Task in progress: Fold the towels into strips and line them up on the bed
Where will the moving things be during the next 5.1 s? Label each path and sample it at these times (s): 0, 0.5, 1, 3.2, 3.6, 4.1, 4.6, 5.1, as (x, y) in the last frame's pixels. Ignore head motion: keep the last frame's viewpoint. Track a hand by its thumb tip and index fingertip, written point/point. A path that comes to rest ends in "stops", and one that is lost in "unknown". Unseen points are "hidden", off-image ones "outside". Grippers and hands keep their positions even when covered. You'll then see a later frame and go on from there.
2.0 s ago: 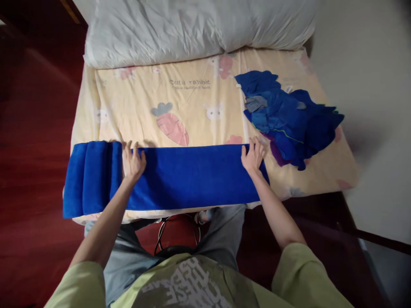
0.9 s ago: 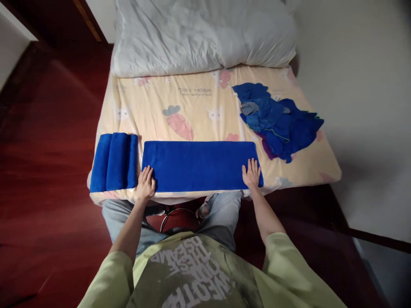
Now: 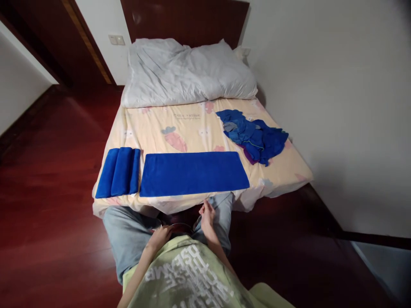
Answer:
blue towel: (193, 174) (193, 174) (193, 174) (198, 171) (200, 173) (181, 173) (181, 137) (186, 149)
right hand: (206, 199)/(205, 203) (199, 192)/(199, 199) (199, 190)/(199, 197) (212, 191)/(210, 193) (234, 171)/(232, 174) (233, 148)/(237, 153) (215, 109)/(219, 116) (215, 153)/(214, 156)

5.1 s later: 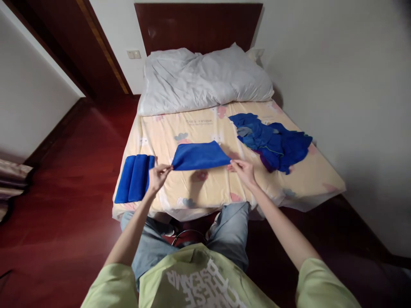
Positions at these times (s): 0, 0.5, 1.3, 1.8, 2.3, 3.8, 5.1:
blue towel: (200, 157) (199, 173) (200, 180) (200, 179) (200, 182) (200, 179) (197, 172)
left hand: (173, 168)/(172, 169) (179, 194)/(177, 195) (177, 207)/(176, 208) (177, 165)/(179, 166) (179, 160)/(181, 160) (182, 159)/(180, 159) (192, 161)/(188, 153)
right hand: (231, 162)/(229, 164) (222, 191)/(223, 194) (227, 200)/(229, 203) (218, 161)/(213, 160) (212, 159)/(210, 158) (210, 157)/(212, 156) (201, 157)/(205, 150)

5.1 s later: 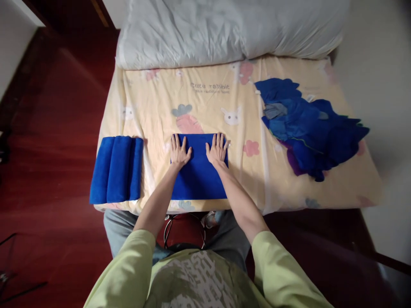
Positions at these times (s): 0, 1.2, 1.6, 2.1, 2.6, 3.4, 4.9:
blue towel: (199, 167) (198, 173) (198, 173) (196, 179) stops
left hand: (193, 150)/(188, 139) (173, 203)/(181, 195) (168, 201)/(177, 193) (162, 203)/(171, 197) (165, 202)/(167, 196) (164, 200)/(166, 195) (167, 197)/(167, 197)
right hand: (206, 146)/(212, 136) (232, 208)/(222, 197) (227, 203)/(216, 194) (225, 210)/(216, 196) (229, 208)/(223, 202) (229, 197)/(227, 192) (228, 190)/(225, 187)

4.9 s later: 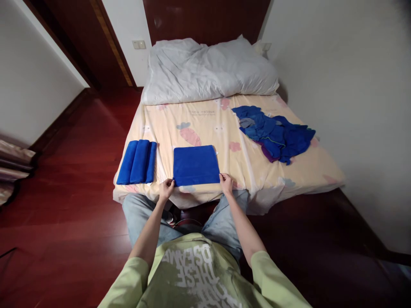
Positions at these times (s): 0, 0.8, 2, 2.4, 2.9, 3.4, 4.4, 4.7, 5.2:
left hand: (174, 180)/(173, 183) (174, 181)/(177, 181) (169, 192)/(176, 187) (167, 192)/(173, 186) (171, 181)/(171, 183) (171, 179)/(170, 184) (171, 181)/(171, 183) (172, 181)/(171, 183) (174, 185)/(178, 180)
right hand: (220, 174)/(219, 175) (219, 180)/(214, 178) (223, 190)/(214, 183) (222, 189)/(214, 184) (219, 180)/(218, 181) (217, 177)/(218, 180) (218, 178)/(218, 180) (218, 178)/(218, 180) (219, 184)/(212, 180)

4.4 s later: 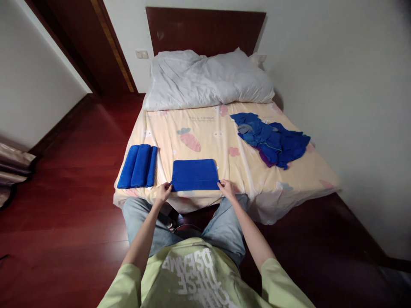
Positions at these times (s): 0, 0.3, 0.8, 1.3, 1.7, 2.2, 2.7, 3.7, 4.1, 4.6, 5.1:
blue towel: (195, 175) (195, 175) (195, 175) (195, 174) (196, 180) (196, 178) (196, 181) (195, 182) (195, 182) (195, 180) (195, 184)
left hand: (172, 185)/(172, 187) (173, 185)/(172, 187) (174, 189)/(179, 184) (173, 189)/(179, 182) (171, 194)/(178, 189) (172, 188)/(173, 187) (173, 186)/(172, 191) (173, 188)/(171, 189) (174, 192)/(179, 187) (173, 189)/(175, 184) (173, 183)/(172, 188)
right hand: (218, 182)/(218, 184) (218, 183)/(218, 184) (219, 188)/(212, 184) (219, 189)/(211, 182) (221, 193)/(213, 187) (219, 188)/(218, 185) (218, 183)/(218, 184) (217, 182)/(219, 181) (219, 189)/(212, 185) (220, 187)/(216, 182) (218, 182)/(220, 187)

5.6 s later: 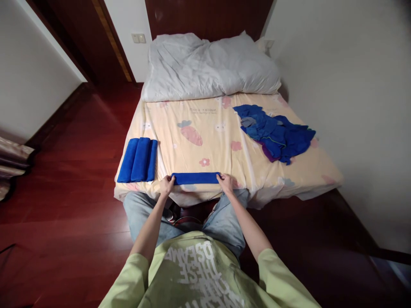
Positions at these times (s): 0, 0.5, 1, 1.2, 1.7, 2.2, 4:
blue towel: (196, 178) (197, 178) (185, 169) (158, 164) (136, 163) (134, 155) (134, 155)
left hand: (173, 176)/(172, 179) (178, 184)/(180, 177) (163, 186)/(168, 183) (141, 191)/(148, 185) (130, 185)/(130, 176) (154, 193)/(156, 188) (209, 178)/(211, 175)
right hand: (217, 174)/(219, 178) (217, 183)/(212, 176) (205, 156)/(199, 157) (171, 142)/(168, 144) (138, 141)/(137, 143) (171, 156)/(164, 157) (270, 125)/(270, 121)

